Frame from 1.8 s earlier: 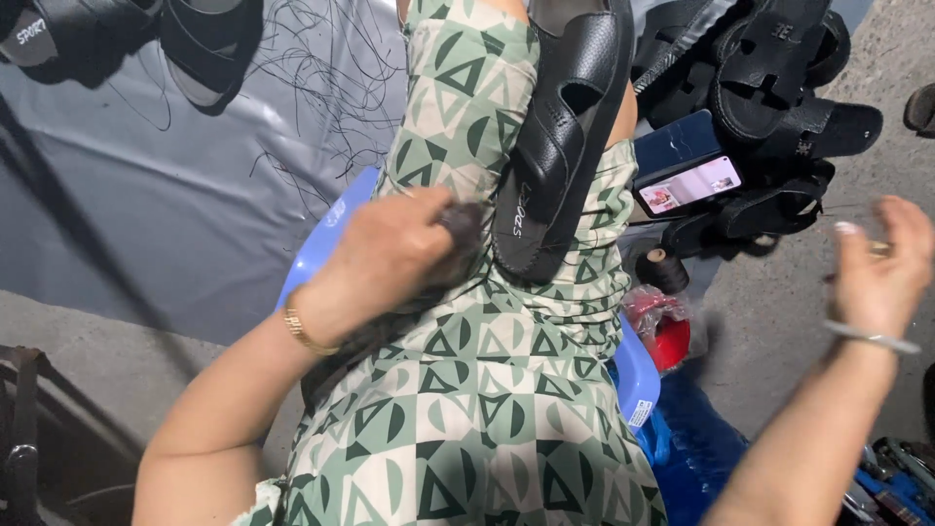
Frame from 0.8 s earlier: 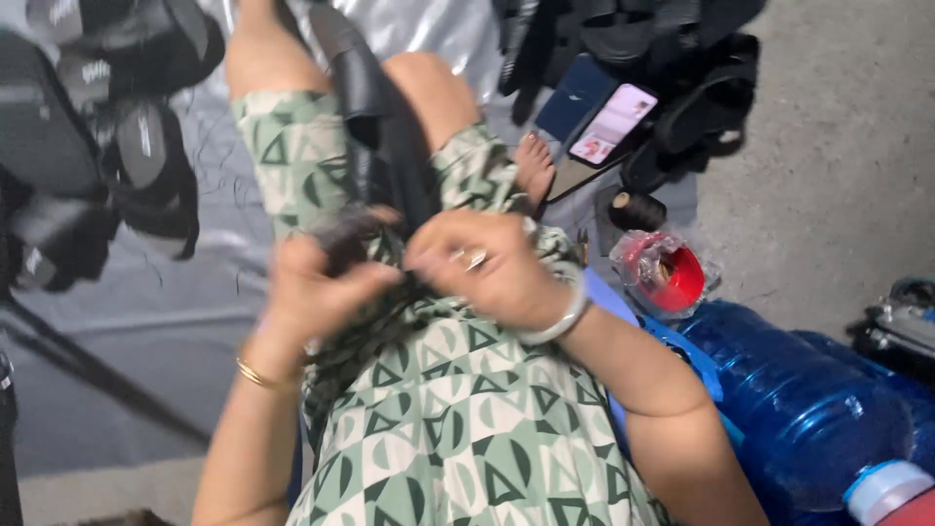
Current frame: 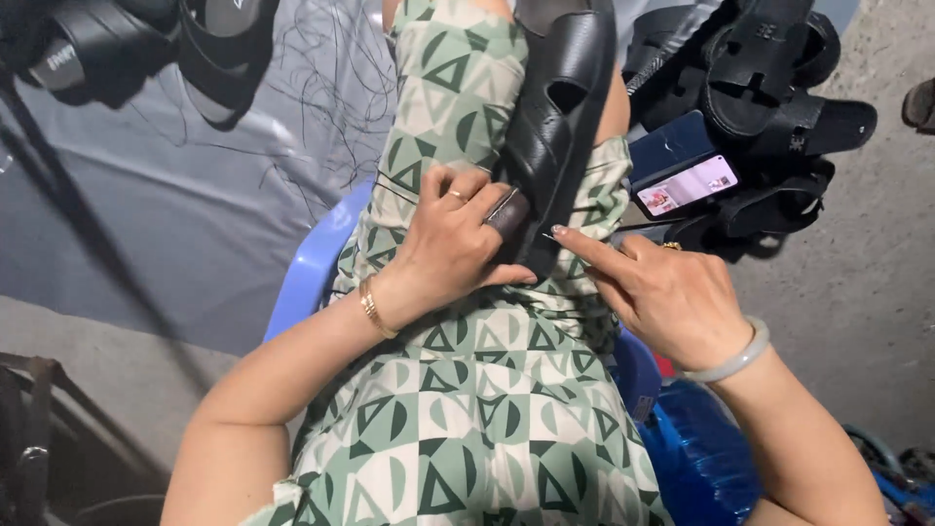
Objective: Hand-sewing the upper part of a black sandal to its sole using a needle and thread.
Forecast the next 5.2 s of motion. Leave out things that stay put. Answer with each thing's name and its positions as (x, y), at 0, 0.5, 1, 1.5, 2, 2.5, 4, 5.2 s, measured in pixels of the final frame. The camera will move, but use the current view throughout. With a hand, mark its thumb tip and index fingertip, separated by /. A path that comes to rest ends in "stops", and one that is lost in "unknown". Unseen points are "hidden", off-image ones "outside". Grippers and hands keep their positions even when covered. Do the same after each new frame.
sewing awl needle: (562, 244) (559, 243) (565, 245) (554, 241) (550, 246) (553, 254) (605, 286) (703, 256)
black sewing thread: (402, 190) (402, 190) (402, 190) (402, 190) (395, 195) (496, 280) (441, 174) (491, 186)
left hand: (534, 283)/(502, 214) (529, 278)/(483, 224) (525, 283)/(478, 235) (518, 275)/(484, 226) (500, 268)/(475, 253) (500, 265)/(493, 257) (518, 266)/(492, 274) (493, 186)/(487, 160)
right hand: (602, 274)/(562, 231) (600, 271)/(557, 232) (601, 276)/(558, 231) (573, 265)/(552, 238) (557, 262)/(550, 212) (560, 264)/(543, 221) (589, 284)/(585, 243) (646, 239)/(642, 258)

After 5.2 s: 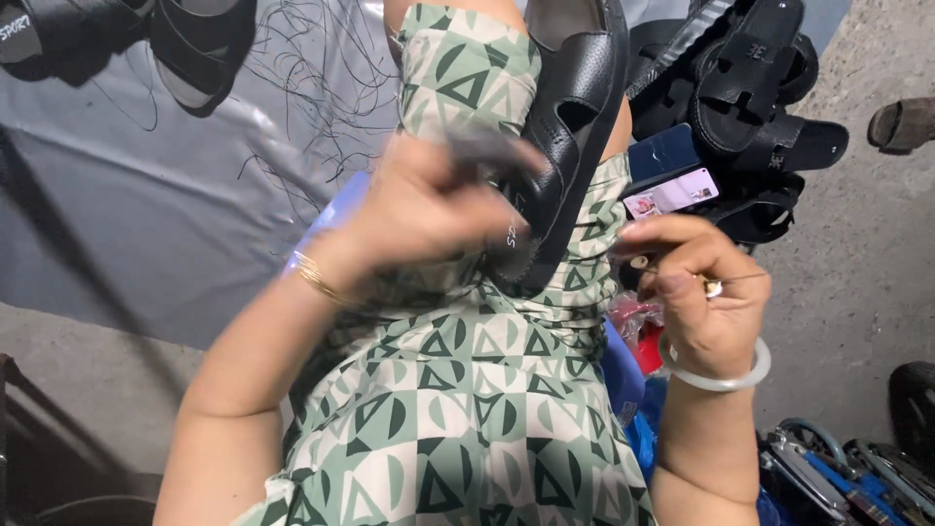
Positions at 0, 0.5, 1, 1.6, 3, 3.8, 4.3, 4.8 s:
sewing awl needle: (716, 285) (557, 251) (565, 252) (561, 248) (555, 246) (560, 256) (557, 256) (634, 273)
black sewing thread: (494, 197) (440, 206) (458, 209) (439, 211) (439, 211) (513, 238) (503, 237) (422, 217)
left hand: (509, 205)/(502, 178) (170, 83)/(142, 58) (406, 186)/(391, 226) (520, 324)/(511, 244) (516, 325)/(497, 288) (507, 274)/(496, 277) (524, 265)/(524, 243) (535, 244)/(556, 206)
right hand: (662, 266)/(653, 282) (599, 291)/(567, 246) (607, 285)/(575, 243) (610, 279)/(571, 241) (578, 270)/(552, 210) (576, 272)/(559, 223) (576, 268)/(555, 236) (663, 313)/(639, 256)

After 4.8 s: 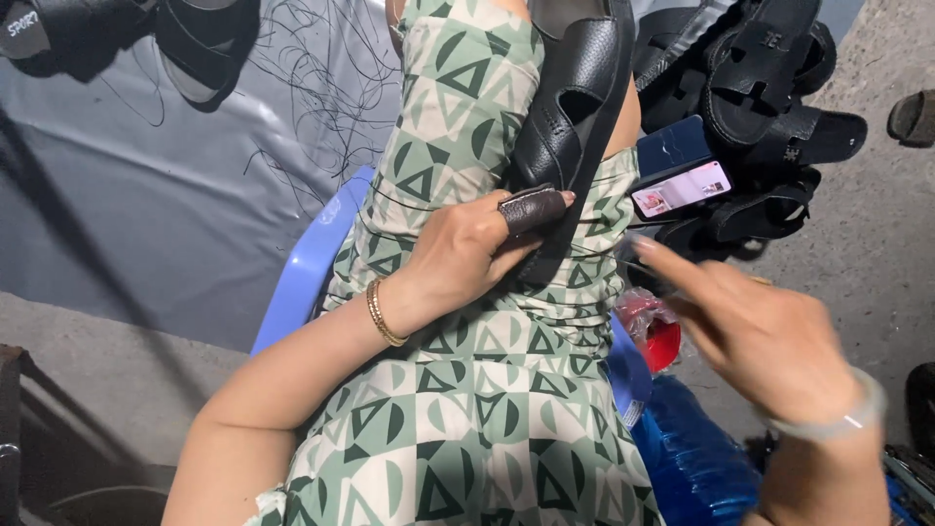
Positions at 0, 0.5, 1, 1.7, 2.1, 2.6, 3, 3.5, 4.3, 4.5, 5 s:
sewing awl needle: (640, 266) (637, 278) (609, 267) (604, 254) (588, 255) (625, 259) (656, 262) (696, 267) (598, 241) (577, 235) (572, 236)
black sewing thread: (424, 209) (455, 177) (458, 179) (513, 236) (512, 229) (496, 216) (483, 205) (466, 191) (438, 184) (438, 211) (445, 180)
left hand: (537, 236)/(559, 196) (429, 157)/(375, 116) (552, 244)/(568, 216) (528, 251)/(537, 210) (538, 271)/(552, 235) (524, 245)/(558, 207) (493, 228)/(486, 228) (419, 59)/(415, 114) (256, 88)/(256, 91) (281, 126)/(239, 100) (531, 290)/(530, 231)
right hand: (671, 307)/(646, 248) (594, 282)/(609, 261) (591, 247)/(587, 250) (590, 253)/(551, 243) (589, 256)/(548, 221) (825, 236)/(828, 213) (793, 225)/(801, 197) (663, 256)/(655, 276) (662, 247)/(666, 205) (622, 275)/(591, 227) (617, 273)/(582, 226)

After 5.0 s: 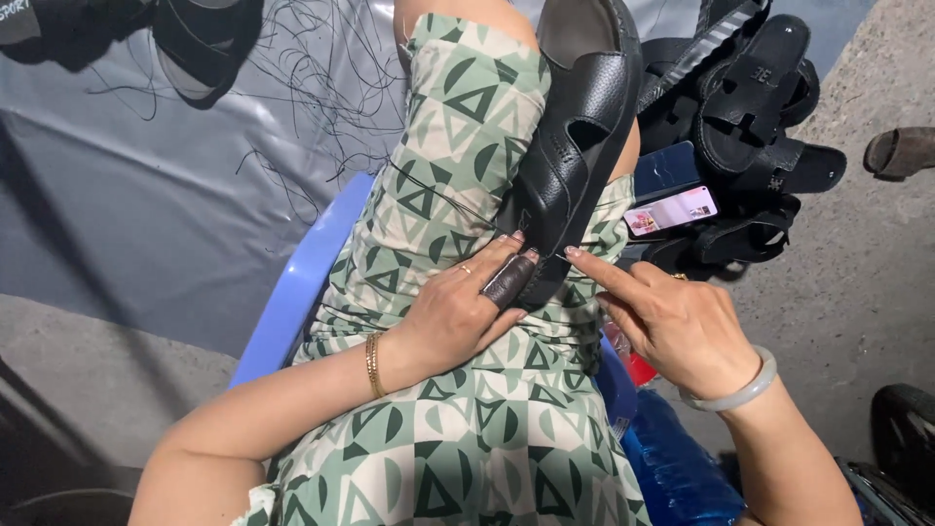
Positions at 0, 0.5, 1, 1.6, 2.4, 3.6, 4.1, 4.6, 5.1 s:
sewing awl needle: (567, 260) (568, 258) (566, 255) (568, 268) hidden (588, 296) (614, 279) (641, 261) (733, 234)
black sewing thread: (446, 202) (446, 202) (446, 202) (524, 235) (437, 222) (550, 267) (465, 246) (442, 208) (434, 195)
left hand: (525, 311)/(528, 255) (533, 311)/(491, 318) (521, 309)/(510, 288) (520, 303)/(495, 298) (537, 272)/(547, 238) (547, 292)/(518, 285) (445, 231)/(394, 227) (407, 37)/(403, 73) (345, 56)/(327, 41)
right hand: (609, 298)/(578, 252) (622, 295)/(573, 248) (585, 285)/(566, 259) (577, 286)/(577, 270) (626, 299)/(582, 237) (582, 266)/(570, 262) unknown

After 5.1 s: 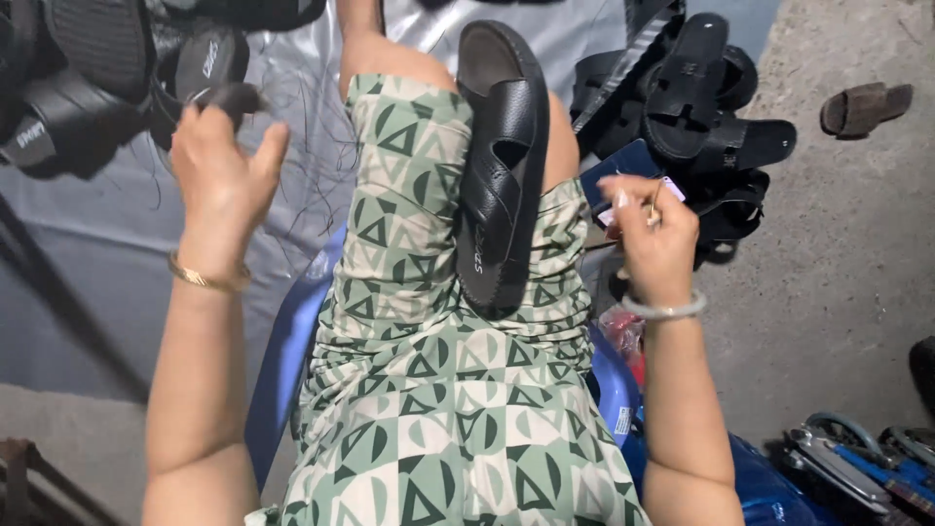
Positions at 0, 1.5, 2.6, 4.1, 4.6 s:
black cross-strap sandal: (501, 167) (506, 225) (490, 216) (495, 213) (498, 214)
sewing awl needle: (652, 209) (584, 203) hidden (499, 308) (504, 311)
black sewing thread: (402, 226) hidden (416, 290) (393, 280) (464, 291)
left hand: (291, 122)/(275, 113) (467, 327)/(432, 327) (398, 293)/(394, 283) (469, 348)/(463, 326) (460, 313)/(457, 308)
right hand: (610, 194)/(603, 194) (564, 181)/(569, 138) (557, 245)/(560, 210) (505, 331)/(493, 310) (512, 331)/(501, 293)

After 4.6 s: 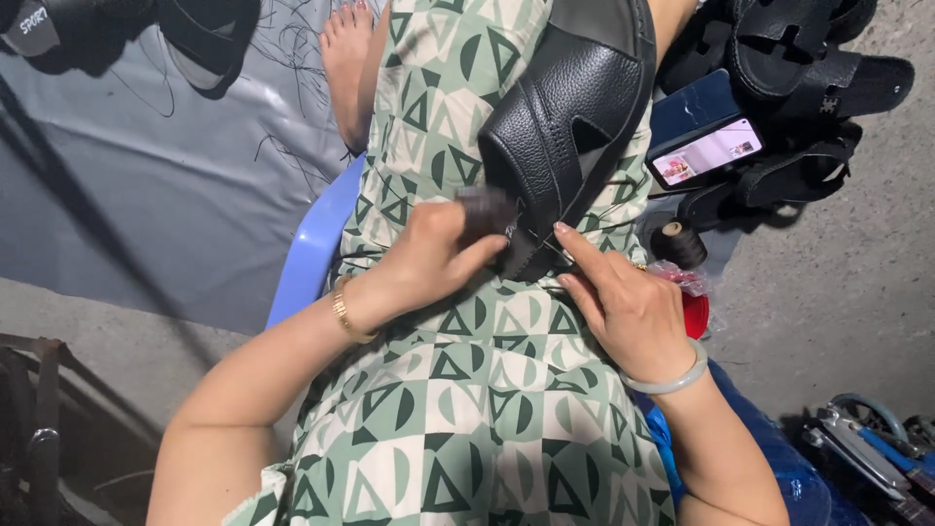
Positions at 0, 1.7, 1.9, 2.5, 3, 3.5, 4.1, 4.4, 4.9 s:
black cross-strap sandal: (567, 134) (568, 130) (568, 130) (568, 130) (568, 130) (565, 119) (571, 120) stops
sewing awl needle: (560, 254) hidden hidden (628, 293) (699, 216) (660, 112) (575, 237) (570, 237) (569, 233)
black sewing thread: (514, 226) (445, 208) (426, 229) (437, 207) (429, 230) hidden hidden hidden hidden
left hand: (510, 251)/(506, 245) (404, 187)/(359, 188) (346, 164)/(357, 163) outside outside (506, 249)/(464, 253) (540, 278)/(510, 209) (543, 279)/(517, 201) (539, 282)/(489, 215)
right hand: (566, 278)/(558, 233) (823, 369)/(841, 358) (884, 354)/(906, 355) (592, 283)/(609, 295) (657, 197)/(658, 181) (626, 93)/(663, 25) (612, 275)/(584, 237) (608, 276)/(579, 235) (610, 280)/(576, 228)

